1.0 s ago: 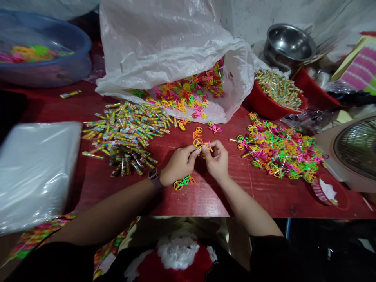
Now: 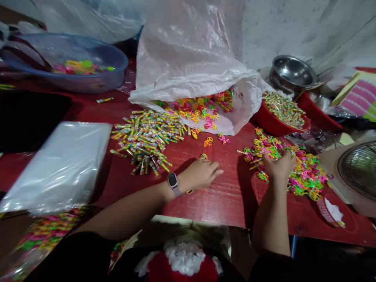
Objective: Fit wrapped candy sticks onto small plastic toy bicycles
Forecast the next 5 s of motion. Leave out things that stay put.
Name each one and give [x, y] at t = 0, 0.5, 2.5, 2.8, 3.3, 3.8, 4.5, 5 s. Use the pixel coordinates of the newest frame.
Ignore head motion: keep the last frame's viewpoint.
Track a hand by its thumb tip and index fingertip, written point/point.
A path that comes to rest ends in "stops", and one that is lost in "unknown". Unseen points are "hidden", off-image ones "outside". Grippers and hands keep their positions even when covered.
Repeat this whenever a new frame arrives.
pink toy bicycle with lime wheel: [223, 139] [223, 139] [223, 139] [223, 139] [223, 153] [223, 150] [221, 158] [222, 159]
handful of wrapped candy sticks: hidden hidden hidden [168, 162] [178, 157] [176, 175] [207, 162] [204, 160]
left hand: [221, 172]/[215, 171] [164, 159]/[163, 160] [161, 172]/[159, 175] [171, 162]/[157, 165] [179, 159]/[176, 158] [177, 177]/[172, 181] [216, 167]/[211, 167] [219, 166]/[211, 169]

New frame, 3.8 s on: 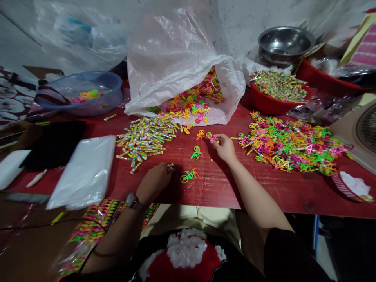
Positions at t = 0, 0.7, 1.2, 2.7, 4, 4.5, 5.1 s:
pink toy bicycle with lime wheel: [212, 139] [204, 143] [202, 142] hidden hidden hidden hidden
orange toy bicycle: [200, 135] [200, 135] [200, 135] [200, 134] [204, 153] stops
handful of wrapped candy sticks: [170, 168] [193, 150] [187, 149] [181, 141] [181, 140] [184, 144] [183, 144]
orange toy bicycle with yellow wheels: hidden hidden hidden hidden [208, 143] [197, 141] [197, 144]
left hand: [171, 169]/[168, 173] [201, 153]/[199, 155] [200, 151]/[196, 156] [190, 139]/[187, 141] [190, 140]/[188, 141] [196, 148]/[194, 146] [196, 147]/[192, 149]
right hand: [210, 139]/[213, 138] [205, 143]/[205, 145] [203, 144]/[204, 146] [199, 136]/[198, 135] [205, 141]/[211, 140] [197, 140]/[199, 142] [196, 141]/[200, 146]

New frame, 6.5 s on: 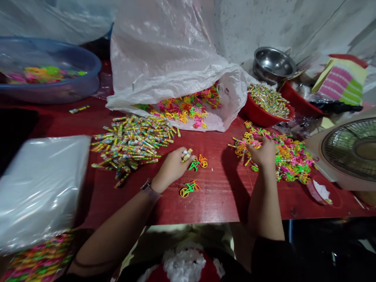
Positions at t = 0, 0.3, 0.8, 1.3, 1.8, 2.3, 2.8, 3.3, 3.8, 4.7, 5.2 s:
orange toy bicycle: [203, 161] [203, 161] [203, 161] [203, 161] [203, 161] [203, 161] [203, 161] [203, 161] [203, 157] [198, 151] [202, 158]
green toy bicycle frame: [194, 164] [196, 166] [204, 166] [204, 165] hidden hidden hidden hidden hidden hidden hidden
handful of wrapped candy sticks: [186, 154] [190, 162] [191, 161] [191, 161] [190, 177] [186, 190] [184, 167] [182, 144] [196, 159] [188, 153] [187, 150]
small green toy wheel: hidden hidden hidden hidden [226, 149] [219, 153] [214, 154] [220, 150] [216, 152] stops
left hand: [194, 156]/[187, 159] [194, 168]/[191, 166] [202, 166]/[194, 169] [203, 167]/[199, 166] [195, 186]/[197, 181] [186, 198]/[186, 193] unknown
right hand: [247, 142]/[251, 140] [195, 158]/[193, 157] [201, 155]/[200, 160] [200, 152]/[203, 159] [215, 146]/[220, 149] [210, 154]/[211, 154] [207, 158]/[207, 155] [210, 153]/[212, 150] [209, 154]/[210, 152] [207, 158]/[204, 155] [210, 153]/[209, 151]

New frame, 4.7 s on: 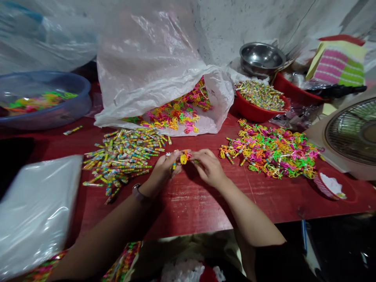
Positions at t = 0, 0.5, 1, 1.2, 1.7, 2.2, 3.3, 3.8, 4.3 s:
orange toy bicycle: [186, 157] [189, 164] [188, 163] [188, 164] [186, 165] [184, 164] [196, 153] [193, 156] [192, 158]
handful of wrapped candy sticks: [173, 161] [172, 158] [172, 159] [172, 159] [171, 160] [169, 160] [182, 163] [179, 165] [179, 165]
small green toy wheel: [202, 156] [198, 156] [196, 157] [196, 157] [194, 158] [192, 159] [191, 148] [188, 151] [187, 153]
left hand: [181, 153]/[188, 158] [188, 159]/[188, 157] [190, 160]/[183, 156] [189, 161]/[183, 155] [189, 162]/[174, 152] [187, 162]/[173, 152] [192, 164]/[184, 166] [192, 165]/[190, 164] [189, 163]/[188, 161]
right hand: [193, 164]/[188, 161] [193, 159]/[193, 156] [192, 160]/[191, 155] [192, 160]/[189, 156] [190, 161]/[187, 155] [191, 161]/[186, 155] [200, 151]/[199, 152] [195, 155]/[196, 156] [194, 156]/[194, 157]

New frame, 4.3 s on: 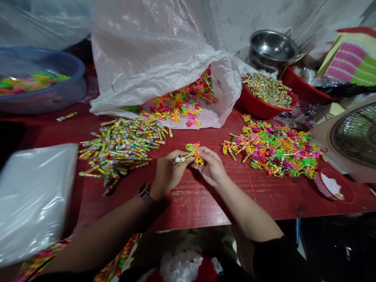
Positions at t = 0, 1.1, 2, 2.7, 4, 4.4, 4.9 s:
handful of wrapped candy sticks: [181, 159] [166, 143] [167, 142] [182, 154] [180, 156] [177, 151] [177, 149]
yellow toy bicycle: hidden hidden [197, 130] [207, 145] [193, 150] [199, 144] hidden
left hand: [192, 158]/[190, 156] [178, 146]/[176, 145] [179, 144]/[175, 146] [192, 155]/[190, 153] [194, 157]/[190, 157] [189, 149]/[189, 151] [187, 150]/[188, 148]

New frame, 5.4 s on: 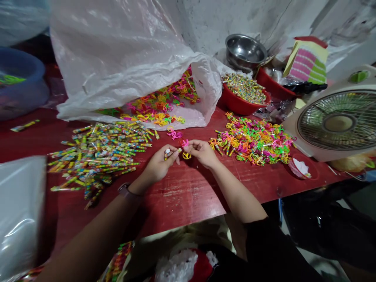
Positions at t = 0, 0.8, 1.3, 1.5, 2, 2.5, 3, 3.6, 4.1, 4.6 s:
handful of wrapped candy sticks: [169, 154] [169, 155] [167, 154] [165, 152] [165, 148] [168, 146] [179, 151] [178, 154] [176, 150] hidden
magenta toy bicycle with yellow wheel: [175, 135] [175, 135] [175, 135] [175, 135] [175, 135] [178, 137] [180, 145] [176, 148] [175, 144] hidden
left hand: [180, 151]/[177, 154] [181, 153]/[176, 160] [178, 150]/[174, 158] [177, 149]/[175, 156] [172, 149]/[172, 151] [172, 147]/[172, 151] [178, 152]/[183, 153] [175, 155]/[178, 161] [173, 150]/[176, 158] [139, 138]/[135, 135]
right hand: [183, 149]/[184, 148] [182, 148]/[183, 150] [184, 149]/[187, 154] [184, 147]/[188, 152] [210, 127]/[212, 122] [180, 137]/[179, 138] [179, 143]/[182, 146] [176, 147]/[179, 151] [177, 145]/[179, 150] [235, 129]/[241, 124]

